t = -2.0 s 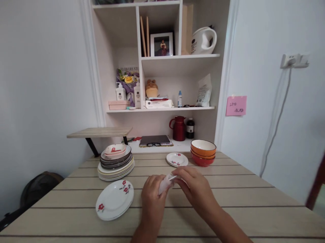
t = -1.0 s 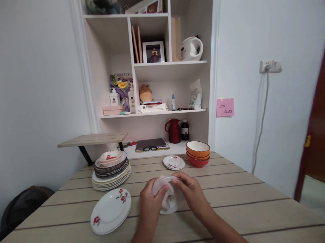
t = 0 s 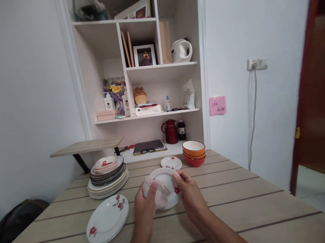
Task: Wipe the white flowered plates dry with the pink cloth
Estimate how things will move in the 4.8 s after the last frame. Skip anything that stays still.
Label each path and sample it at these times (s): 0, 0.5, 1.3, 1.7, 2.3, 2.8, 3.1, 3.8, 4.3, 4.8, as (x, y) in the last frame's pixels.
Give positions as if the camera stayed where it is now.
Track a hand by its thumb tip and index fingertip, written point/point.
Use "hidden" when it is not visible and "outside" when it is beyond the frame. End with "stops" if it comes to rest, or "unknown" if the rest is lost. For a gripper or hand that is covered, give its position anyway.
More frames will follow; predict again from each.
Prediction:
small white flowered plate: (164, 188) (164, 187) (165, 196) (164, 191) (162, 187) (162, 182) (164, 185) (167, 189) (165, 195) (164, 191)
left hand: (156, 182)/(154, 184) (162, 190)/(160, 186) (163, 189)/(160, 186) (159, 186)/(156, 183) (156, 184)/(155, 183) (157, 187)/(155, 183) (161, 191)/(160, 184) (164, 192)/(162, 186) (161, 188)/(160, 185) (157, 185)/(156, 185)
right hand: (174, 174)/(174, 179) (171, 182)/(164, 184) (170, 181)/(167, 185) (172, 178)/(169, 177) (173, 175)/(171, 174) (171, 181)/(165, 171) (172, 180)/(167, 181) (172, 183)/(168, 186) (171, 180)/(170, 184) (171, 179)/(169, 181)

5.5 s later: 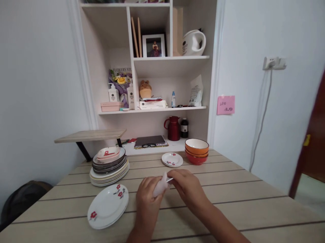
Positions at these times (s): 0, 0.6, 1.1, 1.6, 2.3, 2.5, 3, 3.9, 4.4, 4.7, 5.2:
small white flowered plate: (168, 182) (163, 185) (164, 181) (160, 174) (167, 184) (167, 188) (167, 182) (167, 181) (166, 183) (167, 183) (169, 178)
pink cloth: (161, 186) (157, 183) (156, 183) (151, 179) (161, 186) (160, 185) (158, 185) stops
left hand: (163, 186)/(164, 180) (160, 178)/(157, 175) (156, 175)/(154, 175) (154, 181)/(153, 175) (166, 185)/(163, 181) (164, 181)/(161, 177) (160, 176)/(157, 175) (164, 184)/(163, 179) (161, 178)/(159, 177) (162, 177)/(160, 177) (161, 182)/(159, 176)
right hand: (172, 180)/(166, 181) (171, 176)/(171, 182) (171, 173)/(166, 171) (174, 177)/(168, 163) (172, 178)/(171, 184) (171, 177)/(173, 182) (176, 171)/(179, 175) (173, 179)/(166, 178) (173, 174)/(171, 176) (175, 172)/(174, 172) (174, 175)/(171, 171)

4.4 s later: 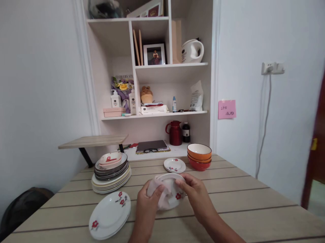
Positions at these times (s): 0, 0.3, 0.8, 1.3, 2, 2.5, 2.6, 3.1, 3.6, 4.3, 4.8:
small white flowered plate: (169, 190) (170, 190) (172, 185) (171, 188) (169, 186) (167, 184) (167, 184) (170, 187) (170, 187) (171, 185) (169, 191)
left hand: (163, 184)/(161, 183) (164, 184)/(163, 184) (163, 189)/(161, 183) (164, 193)/(166, 187) (162, 185)/(160, 181) (160, 185)/(158, 183) (163, 188)/(160, 183) (168, 191)/(164, 185) (163, 185)/(161, 183) (165, 190)/(164, 183) (163, 186)/(159, 181)
right hand: (175, 180)/(174, 183) (178, 178)/(176, 178) (176, 182)/(174, 178) (178, 185)/(170, 184) (176, 180)/(171, 177) (175, 184)/(173, 170) (176, 185)/(171, 174) (174, 186)/(167, 187) (177, 179)/(174, 180) (179, 183)/(175, 171) (173, 188)/(172, 189)

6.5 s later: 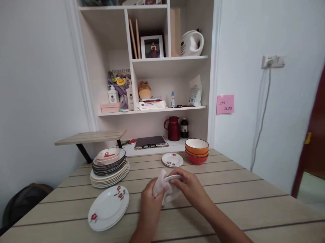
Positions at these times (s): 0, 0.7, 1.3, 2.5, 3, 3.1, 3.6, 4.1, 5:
small white flowered plate: (171, 183) (172, 186) (169, 187) (169, 182) (169, 185) (169, 186) (167, 188) (166, 189) (171, 191)
left hand: (166, 186)/(164, 181) (168, 189)/(167, 181) (163, 183)/(160, 177) (161, 189)/(162, 184) (164, 185)/(159, 179) (164, 185)/(159, 179) (163, 182)/(158, 177) (162, 182)/(158, 178) (166, 184)/(161, 177)
right hand: (171, 180)/(169, 176) (172, 187)/(170, 186) (170, 180)/(171, 183) (173, 184)/(170, 184) (170, 183)/(171, 186) (170, 183)/(171, 186) (168, 182)/(170, 184) (168, 181)/(168, 182) (171, 179)/(171, 184)

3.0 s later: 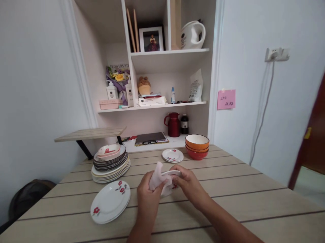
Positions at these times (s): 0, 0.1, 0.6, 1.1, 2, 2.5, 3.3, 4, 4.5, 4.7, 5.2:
small white flowered plate: (170, 180) (169, 181) (167, 183) (166, 183) (171, 185) (169, 180) (171, 177) (170, 176) (170, 172) stops
left hand: (165, 180)/(160, 174) (165, 180)/(160, 174) (163, 177)/(158, 172) (162, 177)/(158, 173) (166, 179)/(162, 172) (162, 174)/(157, 165) (159, 184)/(165, 178) (164, 177)/(160, 171) (164, 178)/(163, 178) (161, 175)/(149, 165) (154, 174)/(153, 170)
right hand: (171, 178)/(171, 180) (170, 178)/(171, 180) (169, 176)/(170, 178) (168, 176)/(169, 177) (171, 174)/(171, 179) (175, 167)/(172, 166) (176, 174)/(168, 172) (174, 171)/(174, 173) (179, 164)/(175, 160) (177, 164)/(173, 161) (176, 166)/(171, 163)

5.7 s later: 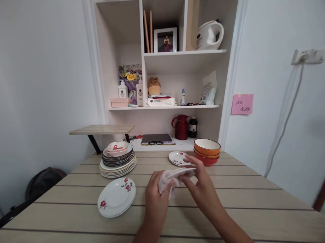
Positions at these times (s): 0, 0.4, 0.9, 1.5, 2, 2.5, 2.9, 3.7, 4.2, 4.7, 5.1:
small white flowered plate: (179, 173) (179, 182) (180, 183) (178, 179) (177, 179) (178, 180) (178, 178) (179, 180) (180, 183) (176, 183) (177, 179)
left hand: (170, 180)/(169, 175) (168, 186)/(175, 179) (175, 183)/(172, 179) (170, 176)/(167, 173) (173, 182)/(172, 178) (175, 183)/(171, 177) (172, 177)/(168, 171) (169, 185)/(173, 181) (175, 184)/(170, 175) (169, 177)/(168, 174) (168, 178)/(166, 172)
right hand: (182, 175)/(184, 160) (183, 180)/(179, 181) (181, 177)/(180, 181) (185, 169)/(179, 165) (185, 176)/(180, 173) (182, 176)/(180, 181) (186, 170)/(182, 169) (183, 179)/(177, 179) (181, 177)/(181, 181) (182, 171)/(178, 168) (181, 177)/(179, 167)

